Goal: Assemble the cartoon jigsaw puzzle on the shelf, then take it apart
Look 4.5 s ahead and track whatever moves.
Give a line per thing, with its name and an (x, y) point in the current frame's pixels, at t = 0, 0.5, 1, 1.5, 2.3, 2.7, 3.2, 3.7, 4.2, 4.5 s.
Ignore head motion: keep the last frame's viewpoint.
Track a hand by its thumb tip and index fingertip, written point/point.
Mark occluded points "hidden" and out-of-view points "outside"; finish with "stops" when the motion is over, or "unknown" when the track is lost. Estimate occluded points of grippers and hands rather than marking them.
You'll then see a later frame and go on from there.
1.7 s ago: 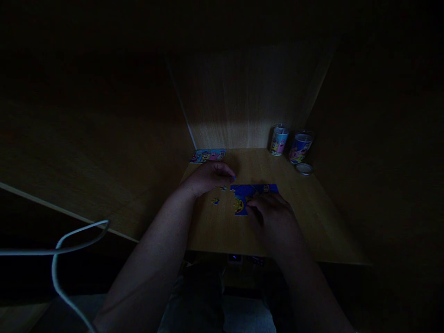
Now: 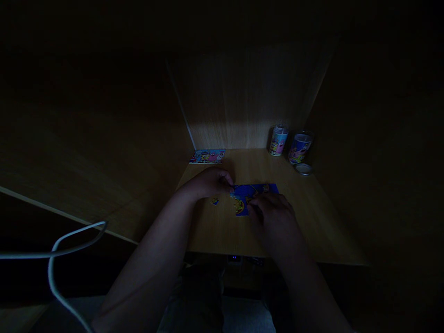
left hand: (233, 192)/(232, 188) (231, 184)/(229, 185) (234, 190)/(231, 188) (231, 181)/(228, 183) (225, 194)/(223, 191) (227, 188)/(232, 185) (225, 186)/(231, 187) (233, 191)/(231, 192) (236, 191)/(231, 194) (237, 190)/(238, 189)
right hand: (251, 207)/(250, 208) (250, 207)/(250, 208) (251, 207)/(249, 209) (252, 207)/(250, 209) (253, 206)/(252, 196) stops

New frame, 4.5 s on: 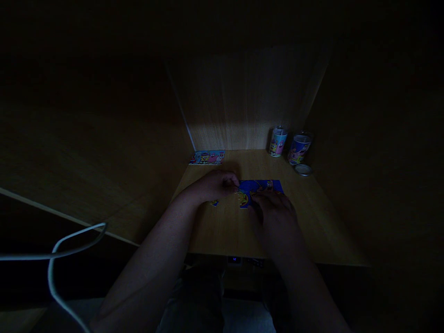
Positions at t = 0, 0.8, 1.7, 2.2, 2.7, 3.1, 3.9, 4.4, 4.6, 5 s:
small jigsaw piece: (215, 203) (215, 203) (215, 203) (215, 203) (215, 203) (215, 203) (215, 203) (222, 205) (225, 206) (231, 208)
left hand: (237, 191)/(237, 190) (228, 177)/(226, 180) (184, 197)/(186, 199) (233, 197)/(239, 198) (232, 196)/(236, 197) (234, 198)/(239, 202) (198, 198)/(206, 196) (219, 204)/(219, 205) (223, 204)/(222, 204) (227, 209)/(228, 210)

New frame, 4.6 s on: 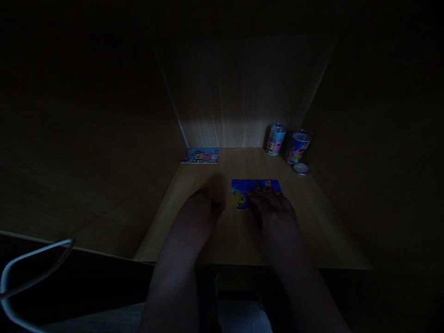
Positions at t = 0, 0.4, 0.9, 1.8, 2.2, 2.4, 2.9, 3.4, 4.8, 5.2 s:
dark blue cartoon jigsaw puzzle: (255, 192) (255, 192) (255, 192) (255, 192) (253, 192) (254, 191) (242, 195) (232, 196) (201, 189) (200, 187)
small jigsaw piece: (221, 208) (228, 211) (230, 209) (233, 206) hidden hidden hidden hidden hidden hidden
left hand: (219, 207)/(218, 206) (223, 211)/(224, 212) (229, 206)/(233, 206) (230, 209)/(241, 211) (233, 211)/(252, 206) (245, 218)/(260, 201) (243, 218)/(248, 203) (251, 203)/(231, 183) (215, 189)/(211, 181) (213, 190)/(212, 188)
right hand: (250, 209)/(248, 197) (250, 209)/(248, 198) (250, 209)/(248, 198) (250, 209)/(249, 197) (271, 214)/(260, 185) (273, 207)/(272, 181) (277, 211)/(275, 185) (263, 205)/(263, 189) (221, 190)/(222, 176) (213, 177)/(214, 167)

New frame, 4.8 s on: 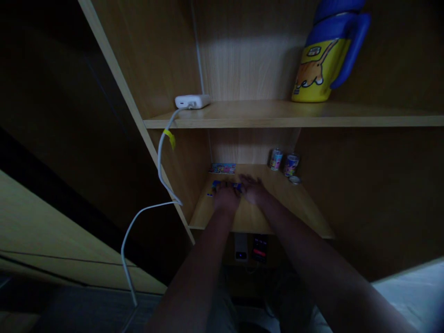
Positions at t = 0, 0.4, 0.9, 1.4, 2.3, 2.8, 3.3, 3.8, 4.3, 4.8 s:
dark blue cartoon jigsaw puzzle: (225, 189) (225, 188) (220, 184) (221, 176) (222, 174) (222, 174) (222, 172) (224, 167) stops
light blue cartoon jigsaw puzzle: (223, 167) (223, 169) (245, 170) (256, 174) (248, 174) (249, 174) (249, 175) (248, 178) (246, 181) (243, 189)
left hand: (235, 189)/(232, 185) (234, 190)/(232, 189) (231, 189)/(228, 185) (234, 185)/(227, 179) (233, 183)/(226, 177) (233, 183)/(226, 178) (236, 185)/(230, 177) (234, 179)/(229, 172) (242, 185)/(240, 179) (244, 195)/(240, 186)
right hand: (238, 192)/(239, 182) (233, 182)/(233, 175) (244, 178)/(248, 172) (249, 181)/(254, 175) (243, 184)/(246, 177) stops

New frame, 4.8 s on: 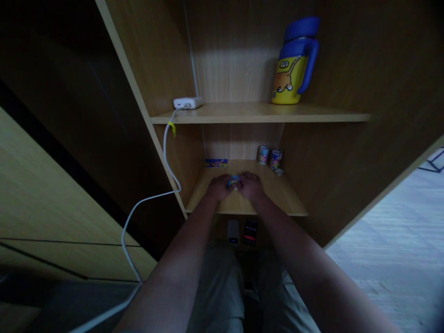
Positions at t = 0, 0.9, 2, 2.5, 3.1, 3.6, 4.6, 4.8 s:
left hand: (234, 186)/(231, 179) (230, 184)/(227, 178) (223, 178)/(218, 173) (221, 178)/(215, 174) (221, 178)/(215, 174) (222, 177)/(216, 174) stops
right hand: (237, 184)/(240, 177) (233, 189)/(234, 182) (229, 194)/(230, 187) (230, 195)/(230, 188) (231, 198)/(229, 180) (230, 196)/(230, 183) (230, 191)/(234, 180) (231, 191)/(234, 182)

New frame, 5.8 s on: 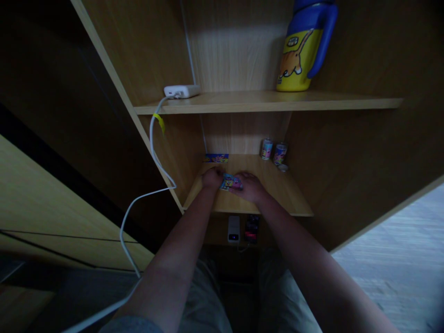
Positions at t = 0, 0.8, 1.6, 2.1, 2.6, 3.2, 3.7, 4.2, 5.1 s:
light blue cartoon jigsaw puzzle: (232, 182) (232, 182) (231, 183) (231, 183) (231, 183) (231, 181) (232, 181) (232, 180) (241, 174)
right hand: (229, 190)/(234, 179) (229, 190)/(233, 179) (229, 190)/(233, 179) (229, 190)/(233, 180) (229, 189)/(233, 181) (230, 188)/(234, 181) (230, 188)/(235, 178) (233, 184)/(236, 177) (240, 174)/(243, 169)

